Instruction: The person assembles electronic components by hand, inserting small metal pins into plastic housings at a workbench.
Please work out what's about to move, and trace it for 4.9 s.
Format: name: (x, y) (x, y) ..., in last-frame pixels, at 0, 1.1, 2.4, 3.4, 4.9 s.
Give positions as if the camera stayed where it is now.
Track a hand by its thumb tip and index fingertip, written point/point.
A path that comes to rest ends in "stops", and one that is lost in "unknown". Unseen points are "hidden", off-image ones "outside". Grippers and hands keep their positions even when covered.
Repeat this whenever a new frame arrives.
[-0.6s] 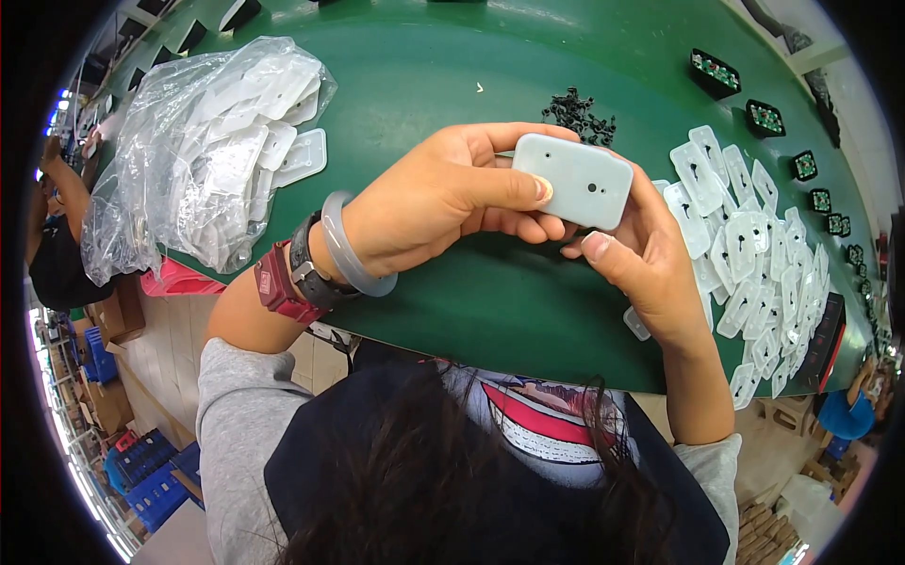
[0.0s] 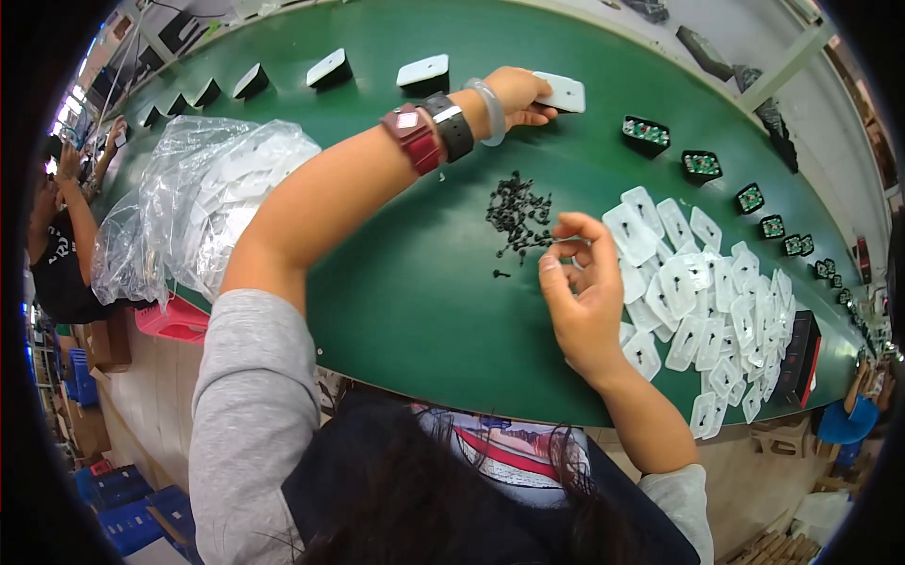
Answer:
black housing with white cover: (557, 93) (546, 92) (502, 91) stops
left hand: (554, 88)/(555, 91) (522, 91)/(541, 75) (397, 85)/(411, 68) (325, 186)/(347, 140) (501, 244)/(523, 187)
right hand: (547, 266)/(565, 215) (526, 281)/(519, 256) (511, 294)/(503, 285) (522, 289)/(513, 282) (525, 284)/(517, 267)

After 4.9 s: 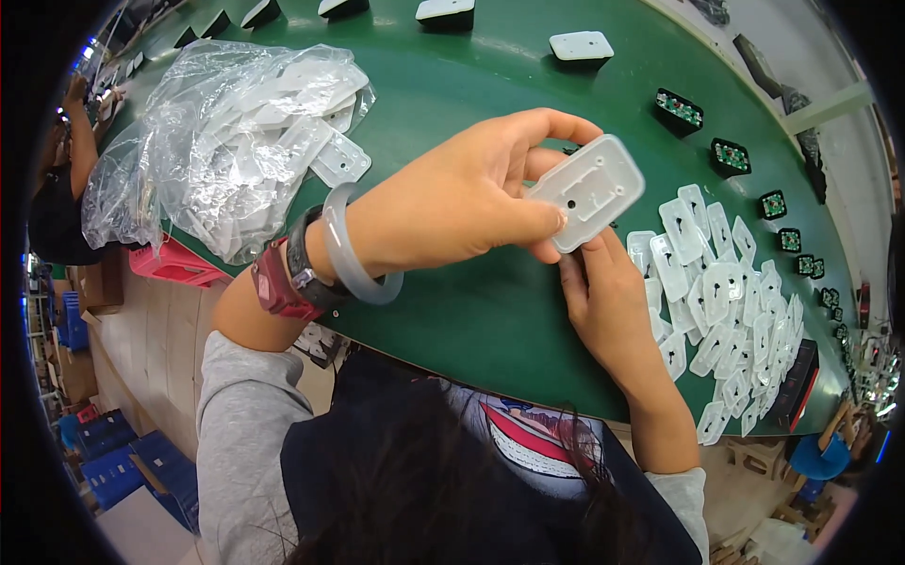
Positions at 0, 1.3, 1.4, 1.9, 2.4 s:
translucent plastic cover: (585, 194) (565, 172) (572, 177) (593, 221) (586, 225)
small black pin: hidden (655, 218) (659, 222) (611, 232) (601, 233)
left hand: (574, 218)/(596, 158) (575, 234)/(592, 166) (576, 245)/(598, 161) (585, 285)/(623, 189) (587, 281)/(611, 183)
right hand: (565, 263)/(560, 244) (645, 235)/(653, 228) (653, 241)/(659, 231) (606, 258)/(616, 246) (598, 258)/(605, 244)

